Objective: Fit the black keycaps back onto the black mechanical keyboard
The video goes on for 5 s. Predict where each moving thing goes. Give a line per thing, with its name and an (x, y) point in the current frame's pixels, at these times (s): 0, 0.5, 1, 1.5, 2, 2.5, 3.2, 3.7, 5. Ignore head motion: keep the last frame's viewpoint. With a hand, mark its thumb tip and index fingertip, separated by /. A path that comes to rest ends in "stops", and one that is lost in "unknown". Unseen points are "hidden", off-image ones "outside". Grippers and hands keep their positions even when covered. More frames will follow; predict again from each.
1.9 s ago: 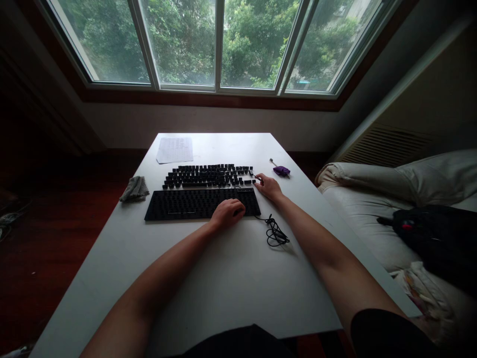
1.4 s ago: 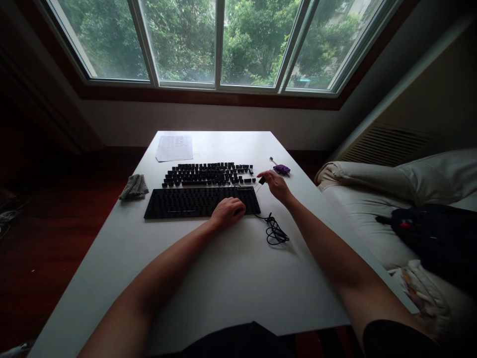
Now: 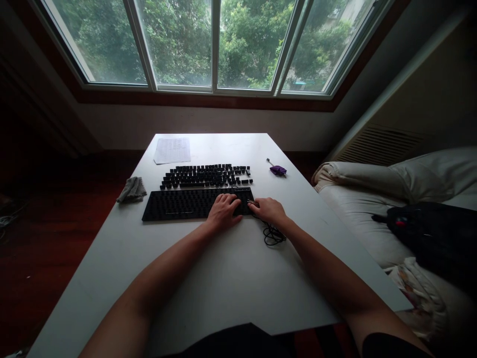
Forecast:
wire keycap puller: (252, 204) (253, 203) (252, 202) (252, 202) (254, 197) (263, 183) (257, 176) (266, 175) (269, 171)
black keycap: hidden hidden hidden hidden (250, 200) (261, 186) (256, 181) stops
right hand: (249, 204)/(256, 208) (252, 203)/(256, 208) (251, 205)/(257, 205) (252, 205)/(255, 205) (253, 199)/(258, 200) (261, 184)/(266, 188) (254, 175)/(259, 179) (266, 178)/(267, 175) (257, 161)/(255, 158)

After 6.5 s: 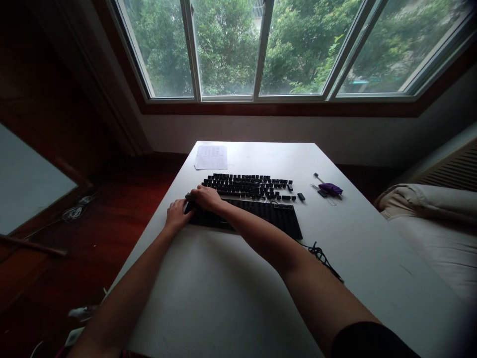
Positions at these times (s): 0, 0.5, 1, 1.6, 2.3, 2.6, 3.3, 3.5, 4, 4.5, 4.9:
gray cleaning cloth: (193, 203) (232, 208) (300, 210) (195, 209) (273, 216) (312, 220) (197, 216) (215, 220) (310, 232) (238, 221) (198, 217)
right hand: (195, 198)/(193, 196) (233, 203)/(225, 203) (277, 207)/(272, 201) (196, 206)/(194, 204) (275, 215)/(265, 211) (306, 215)/(299, 213) (198, 213)/(196, 209) (214, 215)/(210, 213) (311, 229)/(302, 226) (236, 220)/(231, 212) (197, 214)/(193, 212)

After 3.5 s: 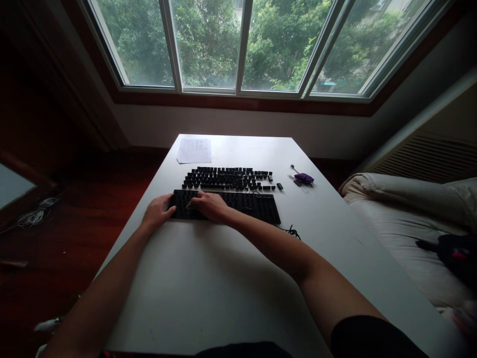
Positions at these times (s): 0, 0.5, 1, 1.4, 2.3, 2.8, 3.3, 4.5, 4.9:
gray cleaning cloth: (198, 209) (285, 213) (221, 208) (181, 207) (288, 211) (184, 210) (204, 215) (286, 209) (192, 219)
left hand: (174, 206)/(173, 194) (174, 206)/(174, 194) (174, 208)/(174, 194) (174, 209)/(174, 195) (173, 209)/(174, 194) (178, 215)/(176, 195) (179, 215)/(177, 195) (181, 219)/(181, 199) (179, 218)/(181, 198)
right hand: (198, 205)/(193, 204) (286, 212)/(279, 209) (219, 207)/(214, 201) (180, 205)/(176, 204) (285, 206)/(278, 203) (184, 210)/(180, 205) (204, 214)/(199, 212) (280, 207)/(274, 205) (189, 220)/(183, 215)

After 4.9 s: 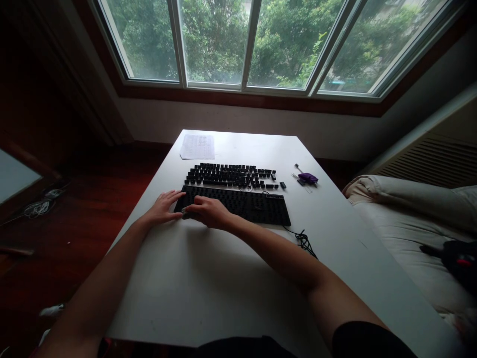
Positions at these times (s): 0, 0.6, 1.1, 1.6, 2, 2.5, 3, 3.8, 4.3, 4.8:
gray cleaning cloth: (195, 215) (223, 220) (300, 219) (273, 207) (274, 218) (261, 215) (246, 205) (216, 199) (207, 228) (204, 196)
right hand: (192, 216)/(187, 211) (226, 219)/(219, 217) (293, 215)/(287, 214) (272, 206)/(271, 204) (270, 214)/(265, 213) (261, 215)/(259, 215) (246, 207)/(243, 204) (216, 199)/(212, 196) (200, 222)/(201, 222) (204, 198)/(203, 192)

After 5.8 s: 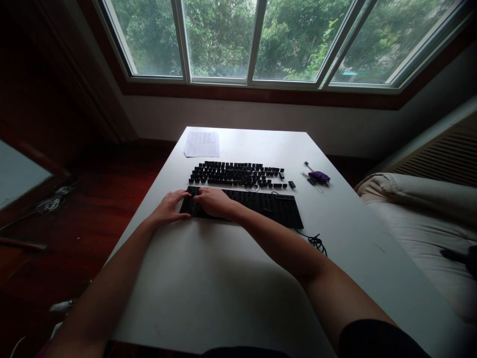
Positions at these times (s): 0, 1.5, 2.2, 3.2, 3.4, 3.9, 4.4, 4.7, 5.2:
gray cleaning cloth: (200, 206) (190, 187) (192, 193) (201, 225) (199, 214) (209, 197) (203, 185) (196, 190) (200, 183)
right hand: (201, 205)/(197, 206) (191, 187)/(188, 187) (191, 191)/(186, 192) (198, 226)/(189, 226) (194, 214)/(189, 211) (204, 190)/(198, 188) (198, 186)/(197, 184) (193, 191)/(194, 189) (197, 184)/(199, 182)

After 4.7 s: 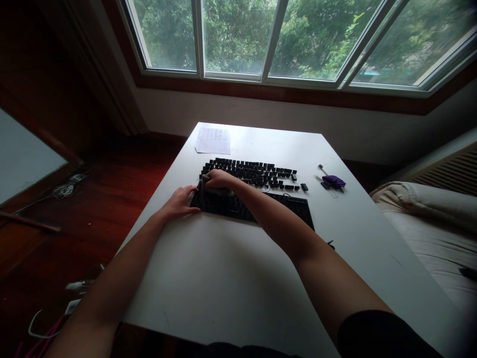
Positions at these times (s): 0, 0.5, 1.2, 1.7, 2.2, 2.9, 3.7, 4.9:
gray cleaning cloth: (209, 186) (214, 180) (211, 187) (219, 180) (217, 188) (224, 184) (231, 185) (235, 187)
right hand: (207, 187)/(208, 185) (212, 181)/(213, 178) (212, 184)/(210, 183) (216, 175)/(216, 173) (217, 189)/(216, 187) (222, 184)/(222, 182) (230, 182)/(228, 179) (233, 187)/(233, 184)

